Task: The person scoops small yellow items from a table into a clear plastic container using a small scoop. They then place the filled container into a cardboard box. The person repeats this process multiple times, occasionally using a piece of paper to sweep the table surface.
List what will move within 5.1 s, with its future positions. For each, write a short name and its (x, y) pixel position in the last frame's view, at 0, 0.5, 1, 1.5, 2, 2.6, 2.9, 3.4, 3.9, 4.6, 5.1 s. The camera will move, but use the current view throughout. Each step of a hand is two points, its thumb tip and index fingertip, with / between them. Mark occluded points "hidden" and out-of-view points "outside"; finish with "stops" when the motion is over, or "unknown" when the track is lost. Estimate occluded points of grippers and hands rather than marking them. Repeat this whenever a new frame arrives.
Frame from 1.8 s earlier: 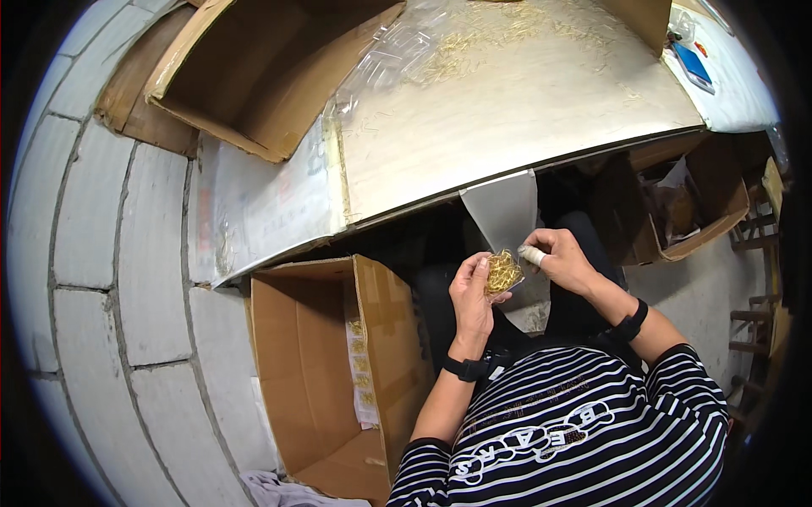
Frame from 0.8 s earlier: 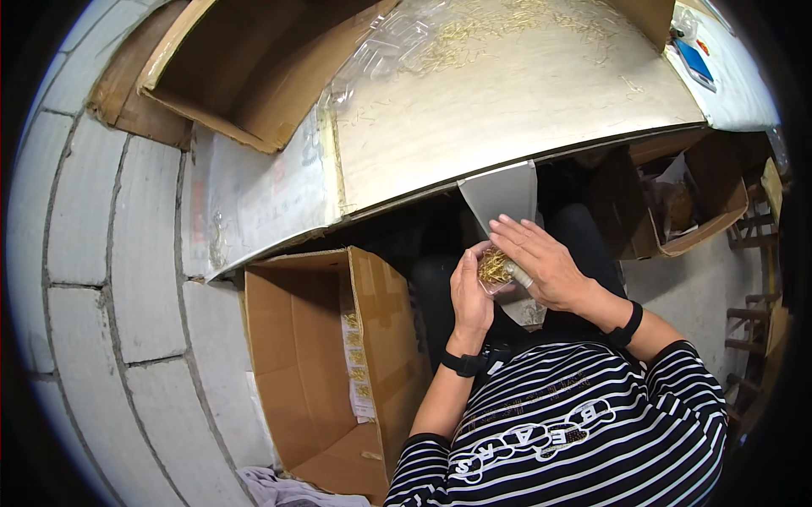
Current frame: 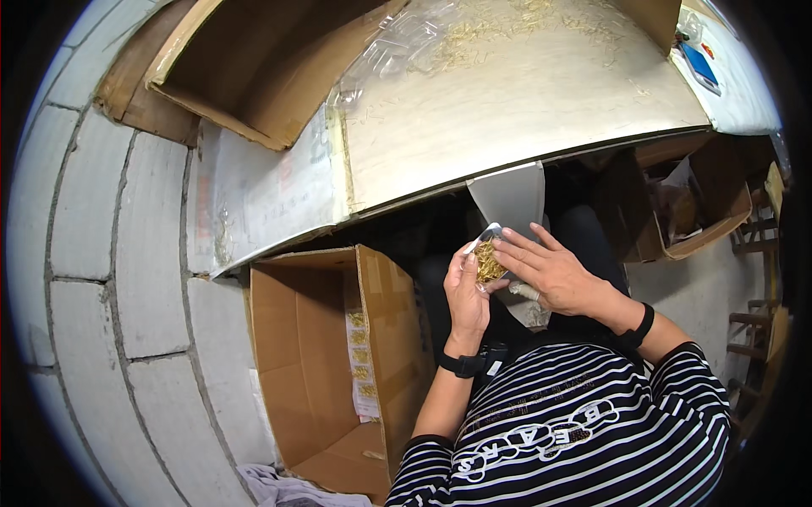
clear plastic container of gold pins: (488, 261) (489, 263) (499, 259) (486, 261) (476, 271) (289, 346) (338, 400) (388, 416) (379, 410) (383, 415) (384, 415)
left hand: (470, 255)/(482, 243) (457, 256)/(478, 244) (472, 278)/(477, 242) (495, 292)/(469, 242) (460, 265)/(467, 250) (259, 349)/(276, 330) (322, 404)/(328, 397) (381, 418)/(383, 415) (379, 412)/(372, 405) (369, 415)/(374, 418) (375, 416)/(372, 410)
right hand: (520, 286)/(500, 252) (528, 266)/(515, 239) (523, 251)/(515, 215) (515, 270)/(499, 237) (505, 290)/(480, 258) (470, 271)/(429, 252) (526, 246)/(493, 227) (538, 281)/(513, 265) (538, 293)/(521, 279) (541, 302)/(527, 289) (538, 303)/(525, 290)

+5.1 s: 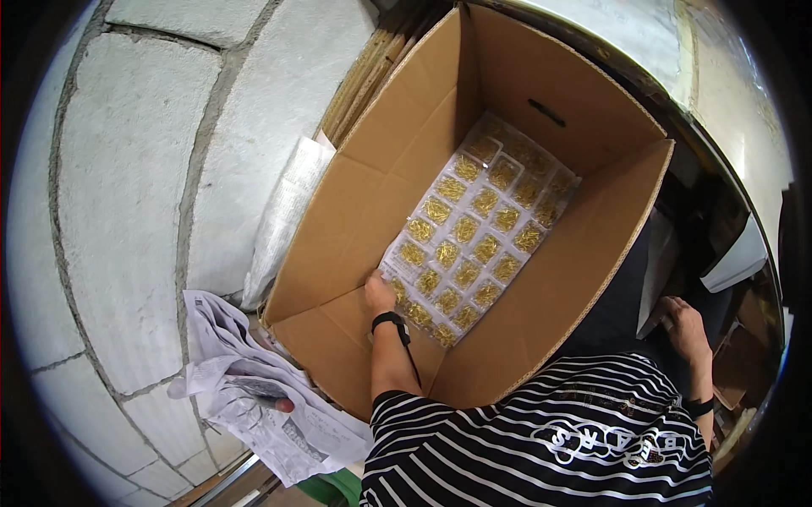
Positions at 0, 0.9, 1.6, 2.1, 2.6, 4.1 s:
clear plastic container of gold pins: (392, 288) (387, 272) (399, 261) (400, 263) (400, 263) hidden
left hand: (385, 283)/(384, 274) (400, 265)/(402, 269) (404, 245)/(402, 229) (477, 173)/(473, 148) (466, 187)/(469, 167) (464, 179)/(468, 161)
right hand: (666, 322)/(664, 302) (665, 328)/(666, 309) (660, 329)/(659, 309) (661, 330)/(662, 314) (659, 331)/(658, 314) (696, 348)/(701, 331)

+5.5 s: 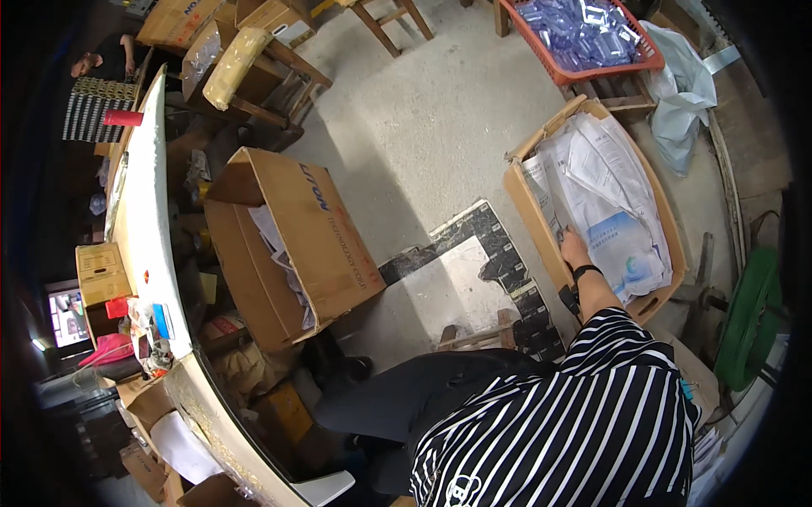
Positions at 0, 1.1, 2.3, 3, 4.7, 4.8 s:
newspaper sheet with blue print: (612, 209) (598, 213) (364, 410) (291, 435) (278, 482) (278, 482)
left hand: (368, 497)/(361, 498) (349, 504)/(345, 499) (407, 470)/(383, 457) (255, 467)/(251, 464) (336, 503)/(326, 506) (334, 502)/(325, 505)
right hand: (565, 239)/(562, 232) (610, 191)/(606, 186) (427, 440)/(421, 438) (372, 378)/(365, 375) (272, 438)/(258, 441) (272, 436)/(259, 440)

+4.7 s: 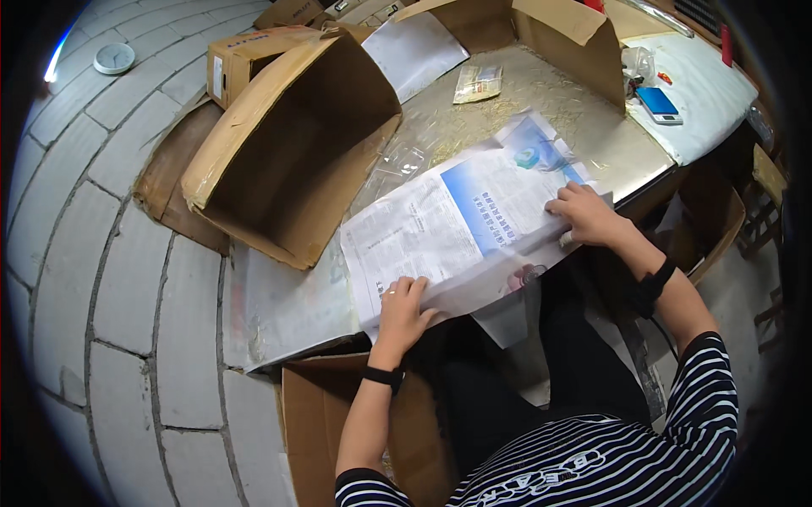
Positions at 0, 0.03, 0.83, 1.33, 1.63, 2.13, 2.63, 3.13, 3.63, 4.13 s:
newspaper sheet with blue print: (467, 222) (466, 222) (464, 221) (469, 218) (469, 210) (472, 207) (470, 206) (476, 206) (470, 203) (466, 209)
left hand: (429, 308)/(419, 292) (430, 305)/(422, 290) (423, 328)/(420, 322) (404, 340)/(410, 328) (394, 328)/(397, 320) (389, 321)/(385, 323) (505, 290)/(499, 249) (509, 273)/(509, 248) (494, 262)/(494, 257) (492, 298)/(481, 255)
right hand: (565, 237)/(552, 210) (565, 236)/(551, 211) (587, 225)/(579, 217) (614, 209)/(599, 205) (606, 206)/(600, 198) (598, 194)/(596, 189) (594, 197)/(593, 186) (535, 279)/(516, 255) (533, 267)/(522, 239) (528, 281)/(522, 241)

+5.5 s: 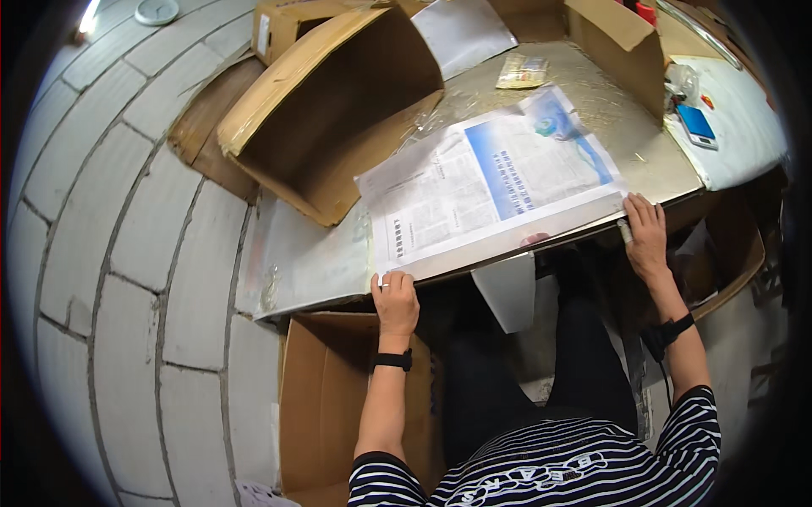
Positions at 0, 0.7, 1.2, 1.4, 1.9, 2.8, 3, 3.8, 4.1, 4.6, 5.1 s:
newspaper sheet with blue print: (491, 188) (379, 209) (284, 398) (319, 412) (398, 413) (390, 412) (368, 405) stops
clear plastic container: hidden hidden hidden hidden hidden hidden hidden (416, 164) (392, 168) (484, 362) (522, 341)
bunch of small gold pins: hidden hidden hidden hidden hidden hidden (466, 149) (466, 149) (509, 169) (504, 190) (492, 277)
left hand: (409, 285)/(410, 280) (249, 255)/(244, 251) (349, 465)/(346, 459) (384, 472)/(384, 467) (437, 477)/(436, 475) (424, 419)/(425, 421) (384, 387)/(384, 384) (401, 154)/(396, 153) (386, 165)/(381, 163) (472, 352)/(482, 347) (499, 326)/(517, 325)
right hand: (626, 224)/(628, 200) (599, 208)/(588, 196) (367, 313)/(365, 313) (381, 332)/(381, 333) (407, 328)/(387, 327) (465, 345)/(445, 339) (472, 335)/(455, 322) (514, 183)/(503, 160) (534, 167)/(537, 144) (512, 167)/(517, 149) (496, 250)/(487, 226)

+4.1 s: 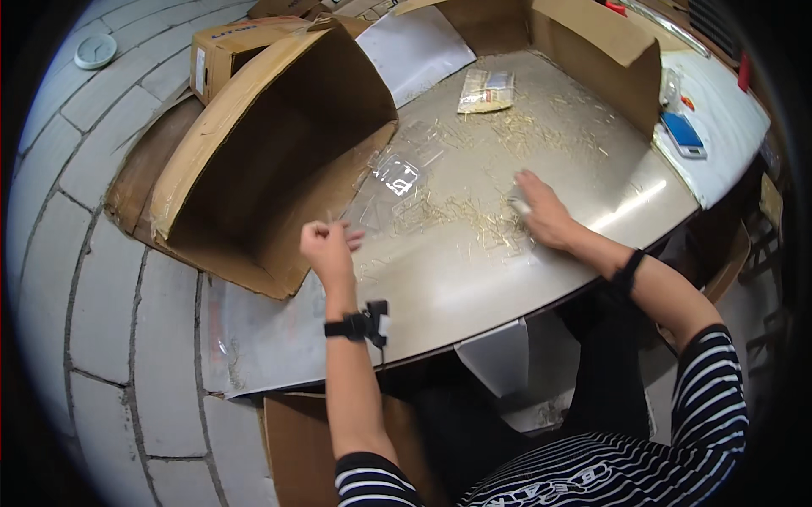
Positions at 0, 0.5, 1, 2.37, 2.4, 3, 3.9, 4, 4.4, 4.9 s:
clear plastic container: (349, 228) (479, 418) (517, 391) (523, 392) (524, 392) (523, 389) (517, 422) (516, 422) (514, 409) (514, 410)
bunch of small gold pins: (492, 223) (487, 248) (486, 362) (519, 401) (518, 401) (517, 401) (516, 436) (513, 436) (509, 428) (506, 429)
left hand: (342, 226)/(335, 224) (465, 411)/(474, 403) (490, 381)/(509, 375) (512, 385)/(517, 375) (512, 385)/(517, 375) (498, 373)/(515, 371) (493, 400)/(516, 399) (493, 396)/(516, 396) (481, 390)/(511, 385) (488, 394)/(508, 387)
right hand: (515, 208)/(515, 178) (490, 211)/(492, 186) (482, 314)/(468, 288) (433, 255)/(432, 223) (436, 260)/(434, 230) (473, 340)/(465, 307) (529, 413)/(520, 395) (523, 417)/(511, 396) (535, 411)/(521, 396) (521, 392)/(511, 380)

